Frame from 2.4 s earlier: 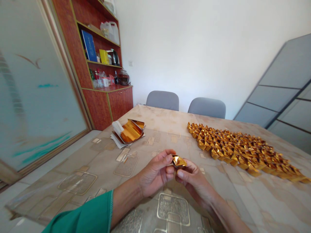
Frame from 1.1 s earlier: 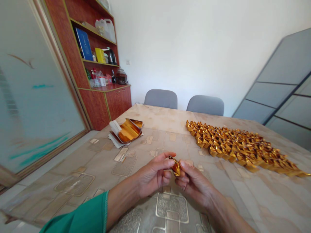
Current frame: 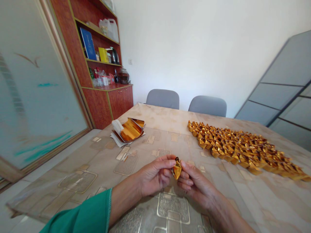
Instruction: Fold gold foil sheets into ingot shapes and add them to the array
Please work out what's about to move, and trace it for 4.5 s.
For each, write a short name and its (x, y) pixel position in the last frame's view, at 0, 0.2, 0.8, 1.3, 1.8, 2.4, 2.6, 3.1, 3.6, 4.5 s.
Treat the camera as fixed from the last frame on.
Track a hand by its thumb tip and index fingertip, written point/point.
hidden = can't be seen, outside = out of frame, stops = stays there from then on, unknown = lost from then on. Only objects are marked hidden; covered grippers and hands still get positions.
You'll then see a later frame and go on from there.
gold foil ingot: (177, 170) (177, 169) (177, 169) (177, 169) (175, 168) (173, 169) (173, 169) (174, 167) (176, 165) (176, 155)
left hand: (174, 164)/(174, 158) (174, 164)/(174, 159) (175, 165)/(177, 160) (178, 165)/(177, 160) (178, 164)/(177, 161) (177, 173)/(176, 161) (177, 172)/(176, 161) (176, 170)/(176, 162) (176, 163)/(177, 157) (173, 158)/(169, 154)
right hand: (181, 163)/(179, 169) (181, 162)/(179, 167) (181, 161)/(178, 166) (180, 162)/(177, 166) (180, 161)/(177, 167) (178, 162)/(176, 168) (178, 162)/(176, 168) (179, 161)/(175, 165) (181, 158)/(180, 167) (179, 163)/(176, 159)

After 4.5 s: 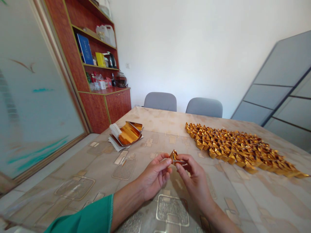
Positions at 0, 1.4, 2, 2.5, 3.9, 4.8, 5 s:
gold foil ingot: (173, 157) (271, 173) (263, 171) (260, 171) hidden hidden hidden
left hand: (171, 161)/(167, 156) (169, 158)/(166, 154) (169, 158)/(167, 155) (163, 153)/(162, 151) unknown
right hand: (176, 165)/(174, 161) (272, 176)/(275, 176) (262, 173)/(263, 168) (265, 175)/(268, 171) (246, 165)/(247, 166) (169, 174)/(165, 178) (170, 174)/(166, 177)

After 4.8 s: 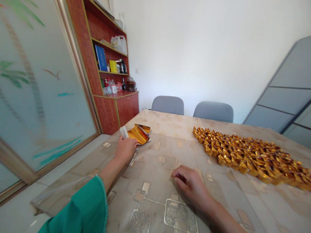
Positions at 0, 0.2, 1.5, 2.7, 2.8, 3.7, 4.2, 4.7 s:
gold foil sheet with white back: (138, 135) (138, 135) (179, 170) (175, 188) (179, 191) (183, 188) stops
left hand: (138, 144)/(138, 148) (137, 144)/(137, 147) (175, 178)/(175, 178) (164, 182)/(169, 177) (169, 193)/(172, 193) (174, 190)/(178, 182) (185, 232)/(191, 192) (178, 212)/(187, 198)
right hand: (177, 178)/(173, 182) (178, 178)/(174, 181) (184, 163)/(185, 151) (193, 207)/(182, 201) (196, 196)/(188, 191) (192, 185)/(195, 194) (191, 185)/(195, 190) (193, 182)/(196, 189)

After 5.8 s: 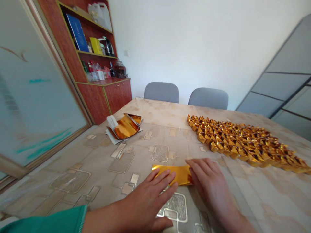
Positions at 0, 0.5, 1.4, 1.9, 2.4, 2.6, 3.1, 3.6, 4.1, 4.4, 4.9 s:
left hand: (168, 226)/(180, 186) (166, 229)/(178, 187) (158, 184)/(156, 185) (155, 186)/(158, 183) (157, 183)/(153, 184) (157, 181)/(152, 181) (155, 180)/(150, 179) (162, 184)/(160, 185) (159, 197)/(167, 187) (159, 201)/(170, 191) (161, 188)/(168, 186)
right hand: (187, 171)/(183, 167) (194, 197)/(186, 191) (177, 186)/(182, 187) (169, 184)/(167, 187) (170, 184)/(171, 193) (171, 183)/(172, 192) (171, 185)/(171, 190) (169, 185)/(169, 187) (175, 196)/(173, 199) (177, 197)/(171, 201) (179, 190)/(175, 191)

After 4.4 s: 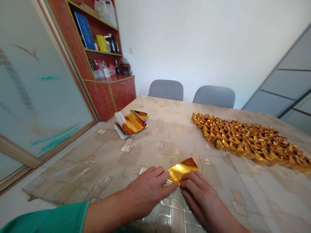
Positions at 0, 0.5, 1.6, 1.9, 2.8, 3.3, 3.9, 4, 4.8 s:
gold foil sheet with white back: (180, 172) (178, 172) (184, 174) (183, 176) (176, 173) (172, 174) (174, 162) (174, 168) (174, 164)
left hand: (166, 193)/(177, 184) (168, 181)/(176, 180) (171, 171)/(177, 170) (177, 173)/(178, 174) (169, 168)/(178, 167) (171, 183)/(173, 177) (166, 171)/(167, 173) (166, 168)/(166, 171) (168, 172)/(163, 174)
right hand: (184, 190)/(178, 193) (186, 184)/(182, 184) (182, 164)/(175, 167) (181, 165)/(176, 168) (189, 155)/(183, 153) (179, 166)/(176, 170) (183, 184)/(175, 171) (184, 176)/(176, 170) (179, 170)/(179, 174)

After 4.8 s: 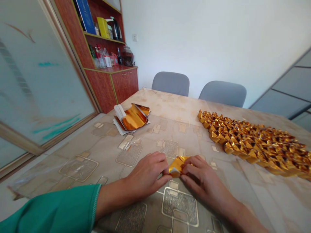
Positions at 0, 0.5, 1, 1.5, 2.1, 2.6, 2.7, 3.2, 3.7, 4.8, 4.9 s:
gold foil sheet with white back: (177, 167) (175, 167) (175, 168) (175, 168) (175, 168) (179, 167) (179, 167) (178, 167) (178, 167) (181, 172) (181, 172)
left hand: (170, 176)/(165, 178) (167, 173)/(162, 175) (172, 176)/(166, 170) (171, 176)/(167, 171) (171, 175)/(170, 172) (176, 174)/(173, 173) (177, 172)/(173, 171) (173, 170)/(174, 168) (173, 171)/(181, 157) (173, 168)/(180, 161) (174, 168)/(180, 160)
right hand: (183, 175)/(183, 180) (182, 173)/(185, 179) (182, 172)/(184, 180) (179, 169)/(182, 177) (179, 171)/(181, 175) (179, 171)/(177, 161) (179, 171)/(177, 160) (180, 173)/(179, 160) (185, 173)/(182, 158) (192, 165)/(190, 167) (193, 166)/(191, 169)

